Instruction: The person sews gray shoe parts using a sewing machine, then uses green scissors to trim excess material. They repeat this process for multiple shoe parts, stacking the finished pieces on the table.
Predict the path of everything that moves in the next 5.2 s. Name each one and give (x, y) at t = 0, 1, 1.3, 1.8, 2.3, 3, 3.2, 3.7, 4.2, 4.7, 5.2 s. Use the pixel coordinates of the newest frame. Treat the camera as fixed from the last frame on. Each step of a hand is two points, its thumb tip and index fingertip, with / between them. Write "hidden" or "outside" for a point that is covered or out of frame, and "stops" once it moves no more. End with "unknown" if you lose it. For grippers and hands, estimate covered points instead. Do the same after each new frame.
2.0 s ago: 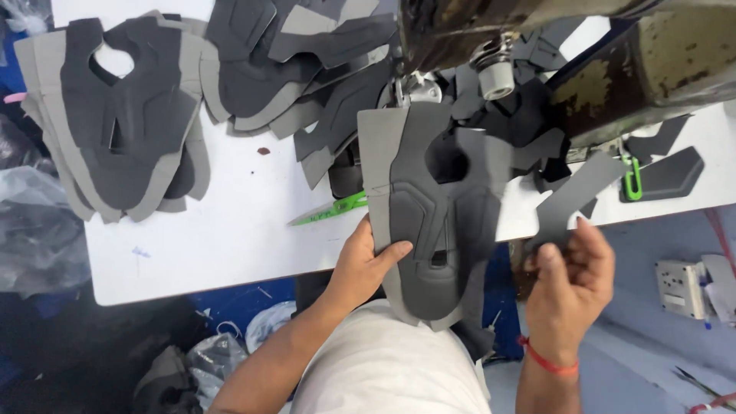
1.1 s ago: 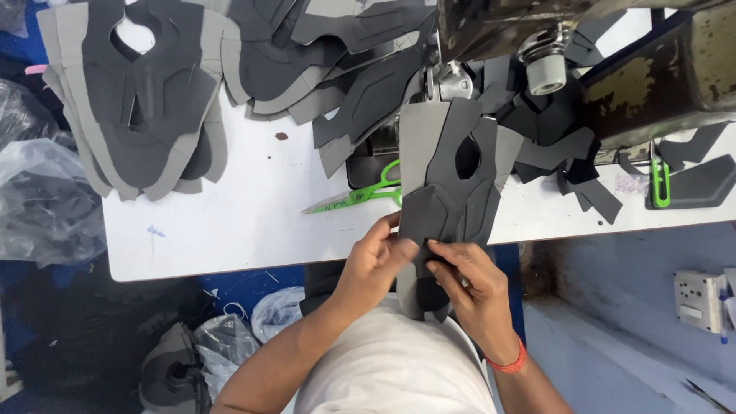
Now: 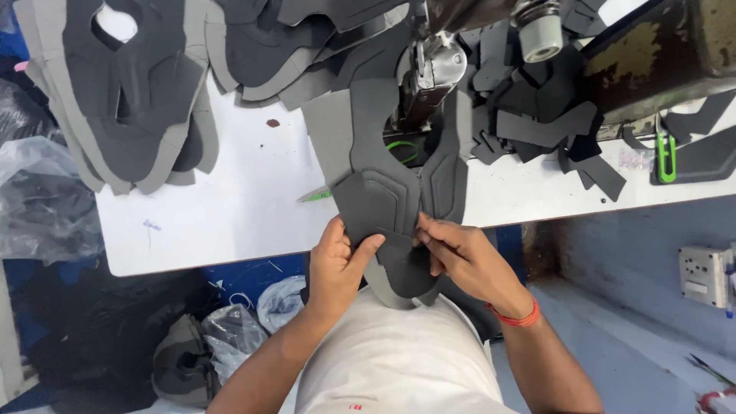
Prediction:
gray and black shoe upper: (403, 184) (400, 193) (404, 193) (429, 195) (433, 197) (434, 194) (433, 195) (418, 190) (423, 188) stops
dark gray overlay strip: (359, 215) (359, 217) (365, 223) (362, 213) (363, 213) (363, 211) (364, 211) (350, 201) (351, 203) (354, 207) (355, 208)
left hand: (378, 240)/(364, 218) (383, 244)/(382, 230) (397, 253)/(395, 243) (399, 245)/(395, 234) (404, 245)/(398, 232) (405, 245)/(400, 229) (406, 244)/(401, 229) (390, 233)/(385, 222) (391, 237)/(387, 226) (394, 240)/(390, 228) (397, 241)/(393, 228)
right hand: (428, 237)/(412, 227) (410, 247)/(406, 240) (421, 260)/(421, 231) (476, 237)/(479, 211) (479, 238)/(486, 214) (479, 236)/(487, 210) (478, 236)/(486, 209) (473, 233)/(472, 204) (476, 232)/(477, 201) (480, 233)/(481, 202) (482, 233)/(485, 203)

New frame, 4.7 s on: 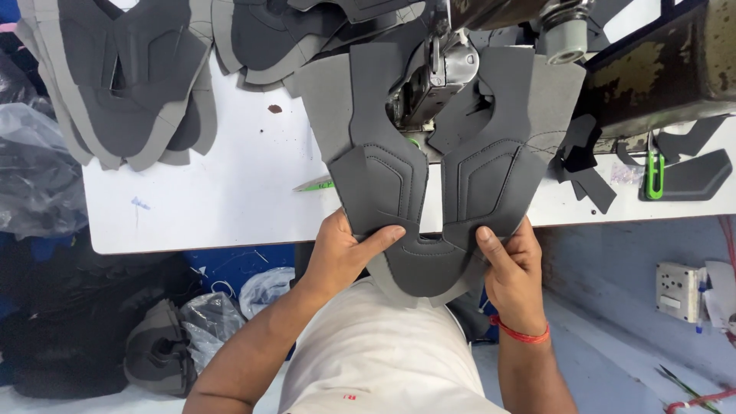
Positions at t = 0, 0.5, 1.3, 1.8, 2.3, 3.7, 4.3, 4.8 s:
gray and black shoe upper: (432, 184) (435, 184) (429, 188) (418, 196) (427, 205) (454, 205) (448, 189) (448, 177)
dark gray overlay strip: (360, 197) (362, 197) (369, 201) (373, 206) (396, 227) (422, 222) (419, 202) (420, 194)
left hand: (399, 232)/(395, 221) (401, 233)/(397, 220) (409, 237)/(408, 222) (409, 241)/(407, 220) (422, 261)/(422, 244) (422, 191)/(424, 193) (416, 162)/(418, 172) (417, 149)/(421, 158)
right hand: (484, 231)/(487, 201) (486, 231)/(491, 202) (490, 223)/(517, 185) (441, 238)/(433, 212) (443, 258)/(454, 236) (463, 262)/(476, 237) (458, 249)/(472, 221) (456, 240)/(468, 213)

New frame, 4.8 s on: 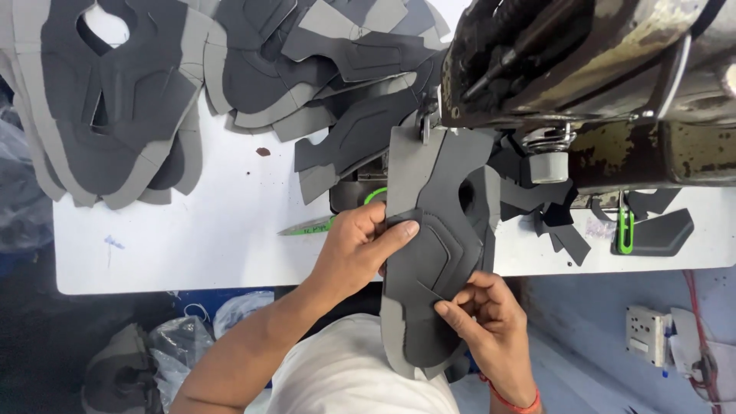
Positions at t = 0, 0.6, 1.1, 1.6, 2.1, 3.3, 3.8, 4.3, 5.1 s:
gray and black shoe upper: (439, 247) (437, 230) (437, 211) (430, 204) (441, 198) (435, 168) (414, 152) (409, 152) (403, 153)
dark gray overlay strip: (411, 262) (414, 238) (417, 209) (409, 196) (417, 188) (417, 149) (419, 143) (415, 142) (424, 147)
left hand: (412, 227)/(414, 233) (416, 198)/(406, 214) (414, 160)/(417, 171) (410, 152)/(389, 166) (413, 175)/(403, 126) (404, 158)/(387, 110) (408, 122)/(439, 93) (419, 165)/(423, 106) (410, 162)/(434, 103)
right hand: (444, 306)/(456, 277) (446, 281)/(461, 255) (451, 251)/(468, 205) (441, 236)/(473, 173) (451, 230)/(485, 167) (453, 173)/(467, 152) (426, 170)/(446, 147) (430, 167)/(448, 148) (458, 152)/(464, 138)

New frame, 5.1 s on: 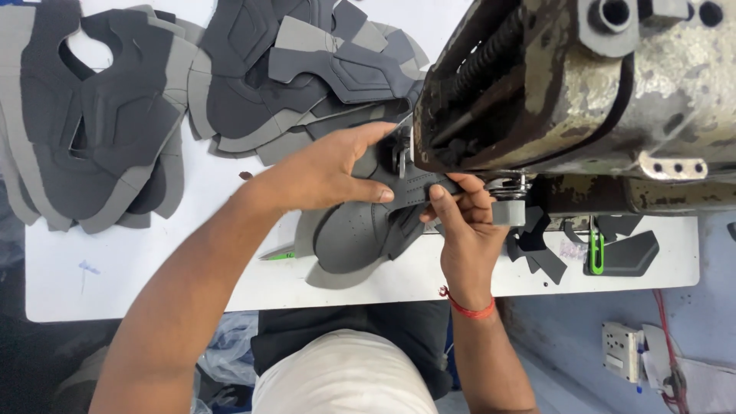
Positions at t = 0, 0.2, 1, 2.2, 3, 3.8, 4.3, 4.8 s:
gray and black shoe upper: (385, 190) (385, 180) (383, 172) (410, 161) (397, 153) (392, 147) (377, 163) (377, 163)
dark gray overlay strip: (405, 184) (404, 178) hidden (365, 130) (348, 136) (346, 131) (338, 219) (338, 219)
green scissors: (284, 254) (284, 254) (284, 254) (284, 254) (284, 254) (284, 254) (353, 274) (350, 298)
gray and black shoe upper: (339, 124) (339, 124) (339, 124) (339, 124) (339, 124) (339, 124) (314, 111) (267, 87)
left hand: (391, 201)/(415, 142) (390, 193)/(418, 135) (390, 164)/(401, 96) (388, 172)/(370, 127) (388, 182)/(357, 142) (391, 183)/(343, 147) (344, 152)/(308, 92) (270, 74)/(259, 42)
right hand: (438, 189)/(444, 175) (436, 184)/(440, 169) (430, 243)/(363, 258) (489, 205)/(482, 204) (453, 214)/(461, 193) (492, 210)/(481, 196) (369, 280)/(370, 248) (381, 315)/(396, 309)

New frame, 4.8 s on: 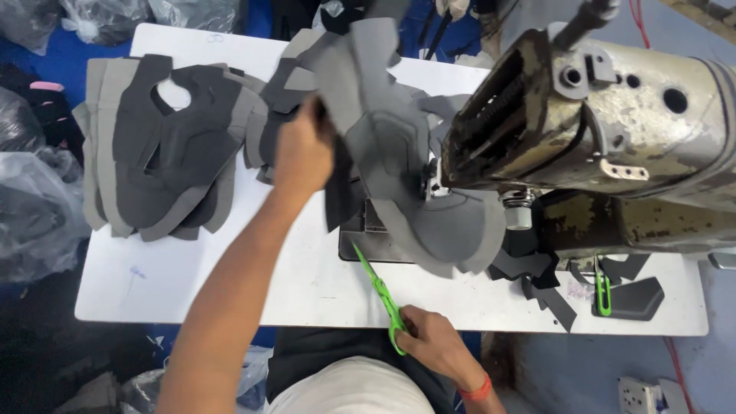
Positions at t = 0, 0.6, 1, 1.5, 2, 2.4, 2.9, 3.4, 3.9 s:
gray and black shoe upper: (408, 178) (408, 178) (408, 178) (408, 178) (408, 178) (408, 178) (408, 178) (408, 178) (390, 209)
dark gray overlay strip: (382, 170) (382, 170) (382, 170) (382, 170) (382, 170) (382, 170) (382, 170) (382, 170) (374, 227)
green scissors: (383, 293) (274, 318) (230, 330) (305, 276) (329, 262) (343, 264) (373, 277) (388, 285) (390, 285)
gray and black shoe upper: (333, 127) (280, 141) (275, 155) (303, 307) (307, 299) (306, 293) (331, 96) (343, 100) (343, 100)
left hand: (330, 118)/(325, 94) (242, 224)/(213, 181) (242, 243)/(217, 202) (284, 274)/(290, 242) (277, 279)/(287, 262) (277, 271)/(285, 243) (244, 147)/(237, 112) (317, 95)/(248, 37) (396, 218)/(408, 231)
right hand: (396, 335)/(410, 332) (384, 351)/(330, 363) (298, 404)/(259, 367) (282, 348)/(338, 290) (313, 313)/(362, 259) (325, 307)/(359, 284) (364, 322)/(389, 306) (405, 313)/(413, 291) (452, 242)/(472, 207)

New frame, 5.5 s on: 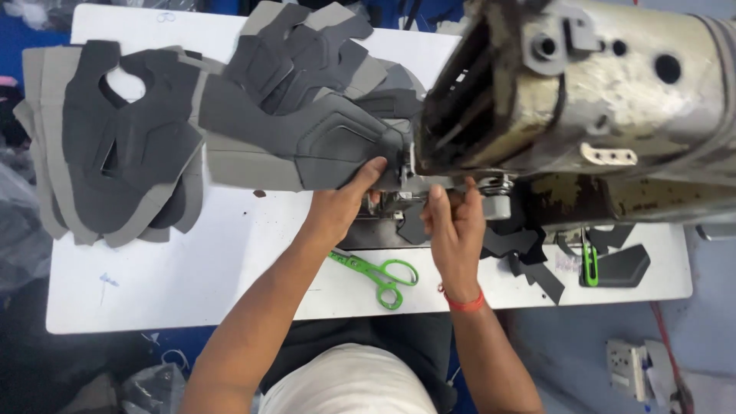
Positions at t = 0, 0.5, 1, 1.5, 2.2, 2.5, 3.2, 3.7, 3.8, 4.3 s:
gray and black shoe upper: (339, 144) (353, 159) stops
dark gray overlay strip: (339, 173) (353, 177) stops
gray and black shoe upper: (117, 144) (117, 144) (117, 144) (137, 147) (101, 165) (169, 253) (406, 265) (408, 269) stops
dark gray overlay strip: hidden hidden hidden (553, 274) (327, 299) (285, 338) (542, 281) (377, 289) (376, 287) (369, 290)
left hand: (381, 164)/(382, 167) (455, 404)/(480, 376) (388, 401)/(428, 362) (118, 169)/(60, 174) (80, 185)/(38, 184) (114, 331)/(118, 304) (373, 306)/(374, 293) (355, 299)/(365, 282) (352, 297)/(364, 282) (368, 311)/(365, 288)
right hand: (437, 189)/(439, 189) (512, 257)/(537, 241) (510, 245)/(531, 244) (570, 283)/(574, 285) (348, 331)/(339, 317) (290, 364)/(284, 324) (550, 292)/(552, 280) (387, 327)/(388, 304) (382, 327)/(383, 304) (377, 328)/(378, 305)

